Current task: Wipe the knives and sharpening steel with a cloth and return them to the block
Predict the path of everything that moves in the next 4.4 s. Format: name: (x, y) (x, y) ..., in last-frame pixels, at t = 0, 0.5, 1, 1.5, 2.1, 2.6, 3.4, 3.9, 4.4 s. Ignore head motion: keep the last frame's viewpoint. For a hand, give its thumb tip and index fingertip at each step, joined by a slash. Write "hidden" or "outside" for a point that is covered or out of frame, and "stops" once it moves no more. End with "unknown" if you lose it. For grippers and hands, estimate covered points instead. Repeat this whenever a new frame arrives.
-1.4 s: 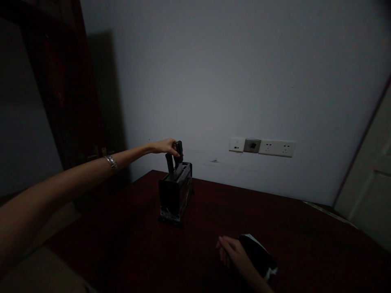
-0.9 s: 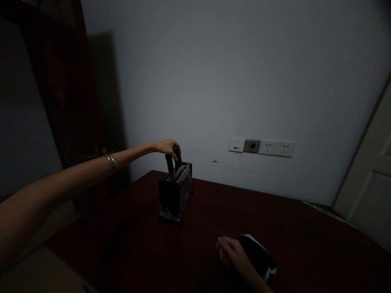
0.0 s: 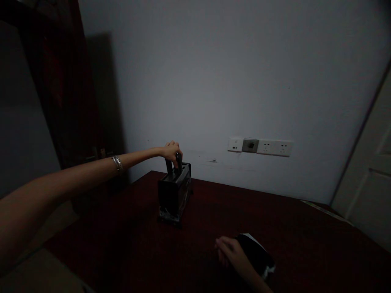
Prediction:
black-handled sharpening steel: hidden hidden (175, 160) (175, 160) (175, 157) (174, 150) (171, 136) (174, 123) (211, 123)
left hand: (177, 169)/(180, 161) (175, 167)/(183, 157) (170, 152)/(180, 152) (172, 159)/(179, 160) (172, 157)/(177, 158) (170, 142)/(176, 142) (167, 119)/(173, 121) (167, 98)/(171, 101) (198, 108)/(202, 105)
right hand: (216, 238)/(216, 251) (216, 239)/(216, 251) (216, 239)/(216, 251) (216, 239)/(216, 251) (216, 239)/(216, 251) (216, 238)/(216, 251) (216, 239)/(216, 251) (216, 238)/(215, 249) (222, 205)/(216, 208)

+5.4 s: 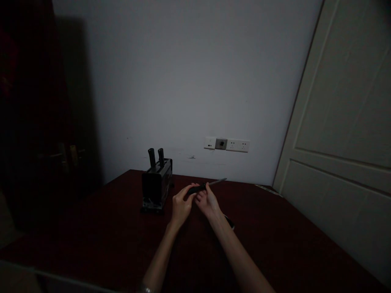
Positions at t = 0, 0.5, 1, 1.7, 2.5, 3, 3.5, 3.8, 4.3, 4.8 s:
black-handled sharpening steel: (206, 186) (217, 196) (221, 206) (216, 210) (212, 211) (212, 210) (212, 212) (212, 212) (214, 212) (212, 207)
black and white cloth: (229, 222) hidden hidden (221, 209) (213, 204) stops
left hand: (194, 194)/(195, 184) (209, 222)/(211, 217) (214, 228)/(220, 229) (216, 214)/(216, 211) (207, 200)/(207, 200) (207, 199)/(211, 204) (211, 216)/(214, 212) (214, 218)/(216, 212) (219, 217)/(217, 213) (218, 210)/(218, 207)
right hand: (206, 183)/(198, 185) (216, 196)/(213, 202) (223, 209)/(218, 216) (220, 213)/(214, 221) (215, 216)/(210, 223) (215, 216)/(210, 223) (215, 217)/(214, 226) (216, 216)/(213, 226) (217, 216)/(215, 226) (216, 213)/(215, 224)

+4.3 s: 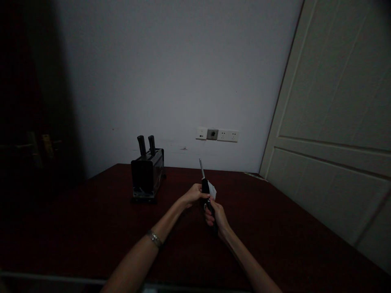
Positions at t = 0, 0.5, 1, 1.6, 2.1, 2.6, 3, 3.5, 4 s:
black-handled sharpening steel: (206, 194) (205, 189) (205, 191) (204, 193) (204, 194) (198, 184) (199, 187) stops
black and white cloth: (208, 191) (207, 189) (204, 183) (197, 167) (181, 161) (191, 185) (196, 187) (196, 195) (195, 195)
left hand: (212, 197)/(210, 195) (210, 192)/(210, 190) (207, 182)/(205, 182) (200, 167)/(199, 167) (185, 160)/(183, 157) (196, 185)/(193, 182) (187, 177)/(194, 184) (198, 191)/(199, 196) (198, 190)/(200, 193)
right hand: (210, 196)/(208, 207) (209, 194)/(208, 205) (209, 194)/(206, 205) (207, 195)/(204, 207) (206, 195)/(203, 207) (200, 185)/(197, 195) (201, 187)/(198, 197) (200, 188)/(198, 199) (199, 189)/(196, 199)

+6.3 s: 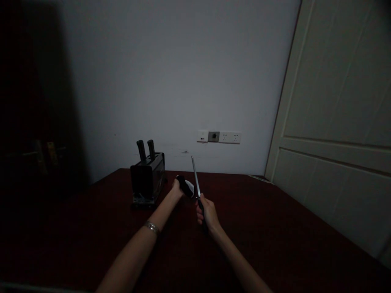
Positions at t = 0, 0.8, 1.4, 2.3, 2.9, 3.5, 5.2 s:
black and white cloth: (186, 186) (186, 194) (183, 197) (187, 186) (199, 189) (201, 194) (193, 163)
left hand: (183, 177)/(186, 179) (185, 192)/(186, 187) (187, 186)/(186, 188) (188, 183)/(185, 182) (192, 186)/(193, 186) (199, 197)/(201, 194) (194, 159)/(193, 157)

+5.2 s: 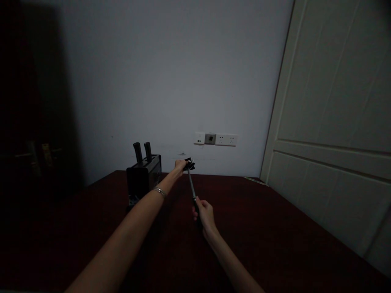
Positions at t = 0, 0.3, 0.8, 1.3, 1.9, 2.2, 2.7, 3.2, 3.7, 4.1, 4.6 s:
black-handled sharpening steel: (194, 195) (191, 194) (194, 194) (195, 195) (195, 195) (196, 193) (193, 194) (192, 193) (196, 194) (195, 178) (197, 176)
black and white cloth: (189, 164) (176, 158) (182, 185) (195, 195) (197, 194) (196, 189) (189, 165) (182, 168) (180, 187) (180, 182) (179, 180)
left hand: (189, 161)/(188, 159) (177, 156)/(177, 155) (181, 183)/(183, 183) (194, 195)/(196, 195) (198, 193)/(198, 194) (197, 186)/(197, 186) (190, 163)/(189, 162) (180, 165)/(181, 165) (176, 187)/(176, 184) (177, 180)/(178, 178) (176, 177)/(178, 178)
right hand: (196, 195)/(197, 205) (194, 196)/(193, 205) (194, 197)/(196, 202) (194, 199)/(197, 203) (195, 200)/(197, 205) (195, 198)/(197, 204) (193, 197)/(194, 205) (192, 197)/(193, 201) (196, 198)/(193, 203) (191, 192)/(190, 191) (191, 192)/(191, 189)

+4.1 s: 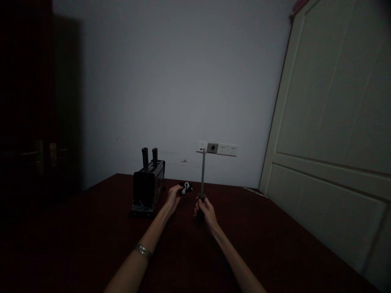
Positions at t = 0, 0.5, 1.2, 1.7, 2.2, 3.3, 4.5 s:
black and white cloth: (186, 189) (186, 186) (194, 197) (191, 196) (193, 197) (194, 198) (188, 193)
left hand: (183, 187)/(184, 185) (182, 184)/(185, 184) (194, 202)/(197, 193) (190, 198)/(193, 192) (192, 201)/(197, 194) (193, 202)/(197, 196) (188, 196)/(192, 190)

